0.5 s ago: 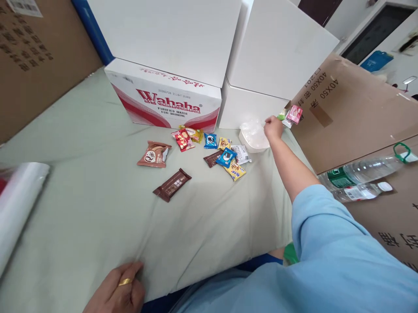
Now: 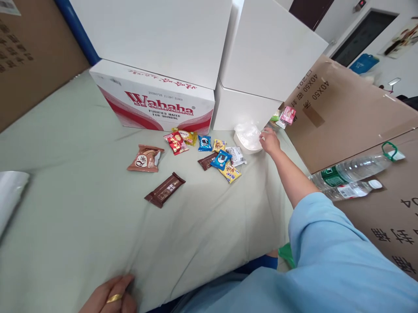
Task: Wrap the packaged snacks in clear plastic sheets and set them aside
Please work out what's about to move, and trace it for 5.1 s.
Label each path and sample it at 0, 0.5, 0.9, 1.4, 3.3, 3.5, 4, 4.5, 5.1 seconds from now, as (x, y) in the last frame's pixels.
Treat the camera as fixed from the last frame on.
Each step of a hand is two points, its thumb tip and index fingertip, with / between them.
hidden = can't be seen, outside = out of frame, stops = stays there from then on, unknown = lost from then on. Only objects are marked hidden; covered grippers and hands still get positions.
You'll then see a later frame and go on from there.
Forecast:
clear plastic sheet: (251, 134) (256, 147) (200, 233) (204, 243) (188, 239) (190, 237) (195, 245) (210, 236) (208, 239)
right hand: (259, 140)/(259, 136) (267, 154)/(270, 156) (214, 221)/(220, 221) (219, 221)/(219, 222) (206, 238)/(199, 241) (215, 233)/(213, 236) (221, 258)/(214, 275) (252, 224)/(245, 224) (218, 217)/(220, 215)

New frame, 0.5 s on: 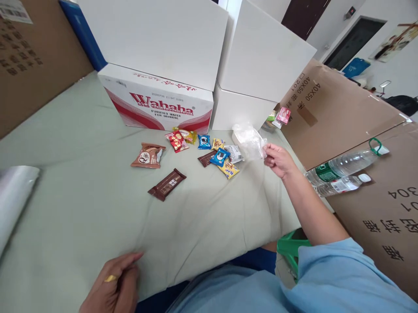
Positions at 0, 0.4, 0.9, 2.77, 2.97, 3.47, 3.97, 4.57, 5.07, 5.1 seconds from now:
clear plastic sheet: (251, 144) (200, 223) (204, 232) (189, 229) (190, 227) (196, 234) (209, 224) (207, 230) (207, 223) (206, 223)
right hand: (261, 150)/(264, 152) (213, 212)/(218, 213) (218, 212)/(218, 214) (206, 228)/(200, 231) (214, 223)/(212, 226) (220, 244)/(214, 260) (248, 214)/(242, 214) (217, 209)/(218, 208) (229, 213)/(226, 207) (224, 223)/(221, 213)

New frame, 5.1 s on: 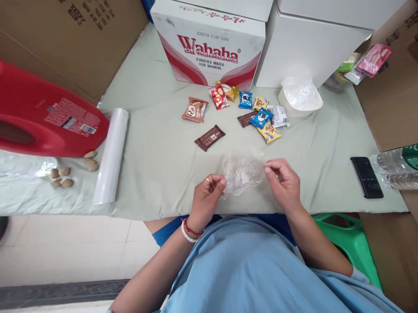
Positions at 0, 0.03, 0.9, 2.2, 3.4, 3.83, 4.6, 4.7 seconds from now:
clear plastic sheet: (241, 174) (240, 174) (236, 171) (236, 177) (237, 184) (238, 184) (232, 180) (232, 180)
left hand: (227, 179)/(225, 185) (227, 179)/(225, 184) (221, 179)/(215, 183) (244, 184)/(245, 188) (228, 177)/(228, 163) (225, 171)/(222, 156) (214, 174)/(209, 155) (214, 174)/(210, 155)
right hand: (264, 170)/(261, 165) (258, 178)/(256, 169) (262, 177)/(260, 178) (260, 177)/(264, 161) (266, 173)/(270, 164) (277, 193)/(276, 185) (265, 142)/(270, 126) (270, 138)/(270, 128)

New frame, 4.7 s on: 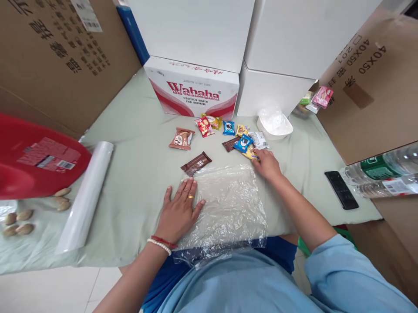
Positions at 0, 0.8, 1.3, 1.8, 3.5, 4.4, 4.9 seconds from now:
yellow snack packet with black stripe: (250, 153) (221, 194) (248, 181) (217, 202) (212, 207) stops
red snack packet: (204, 127) (204, 127) (204, 127) (204, 127) hidden (245, 230) (231, 192)
left hand: (202, 199)/(197, 179) (203, 198)/(197, 179) (203, 198)/(196, 179) (203, 198)/(196, 178) (193, 249)/(194, 202) (193, 250)/(191, 202) (194, 254)/(199, 225)
right hand: (254, 158)/(254, 150) (236, 198)/(221, 190) (245, 188)/(243, 172) (217, 226)/(208, 208) unknown

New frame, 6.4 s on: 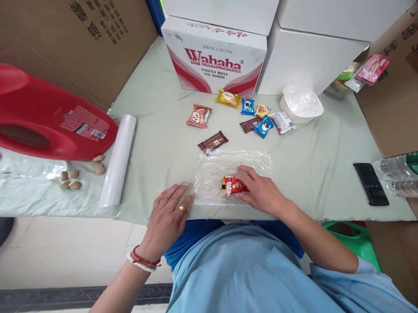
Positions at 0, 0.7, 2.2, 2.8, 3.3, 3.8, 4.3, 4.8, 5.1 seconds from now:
clear plastic sheet: (230, 178) (235, 180) (233, 180) (230, 174) (232, 173) (236, 176) (228, 181) (232, 186) (227, 187)
yellow snack packet with black stripe: (225, 187) (225, 187) (225, 187) hidden hidden hidden hidden hidden (235, 179)
left hand: (186, 207)/(195, 198) (206, 201)/(208, 202) (198, 205)/(207, 202) (195, 175)/(193, 170) (224, 201)/(234, 193) (234, 185)/(233, 184) (230, 187)/(230, 192) (205, 185)/(204, 190) (189, 173)/(193, 172)
right hand: (239, 192)/(235, 179) (264, 207)/(260, 210) (256, 212)/(253, 207) (254, 174)/(250, 172) (238, 177)/(234, 178) (239, 156)/(237, 154) (237, 191)/(225, 182) (237, 193)/(222, 187) (237, 196)/(221, 193)

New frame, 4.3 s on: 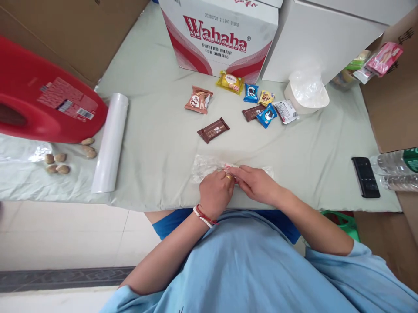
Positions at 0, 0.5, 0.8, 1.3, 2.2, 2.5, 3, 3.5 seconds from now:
clear plastic sheet: (230, 170) (233, 175) (228, 176) (246, 173) (248, 172) (229, 173) (228, 172) (233, 168)
yellow snack packet with black stripe: hidden hidden (238, 168) (236, 168) (233, 167) (227, 167) (216, 166) (233, 166)
red snack packet: (230, 172) (232, 175) (230, 173) (230, 172) (238, 175) (229, 175) (231, 174) hidden
left hand: (231, 176)/(230, 181) (205, 173)/(204, 178) (188, 160)/(192, 160) (234, 175)/(236, 176) (237, 181)/(240, 179) (234, 190)/(238, 185) (231, 180)/(227, 174) (237, 186)/(248, 178)
right hand: (238, 180)/(226, 171) (238, 183)/(222, 176) (237, 185)/(221, 182) (234, 197)/(223, 185) (262, 170)/(264, 174) (230, 168)/(232, 173) (229, 169)/(232, 172) (246, 171)/(241, 168)

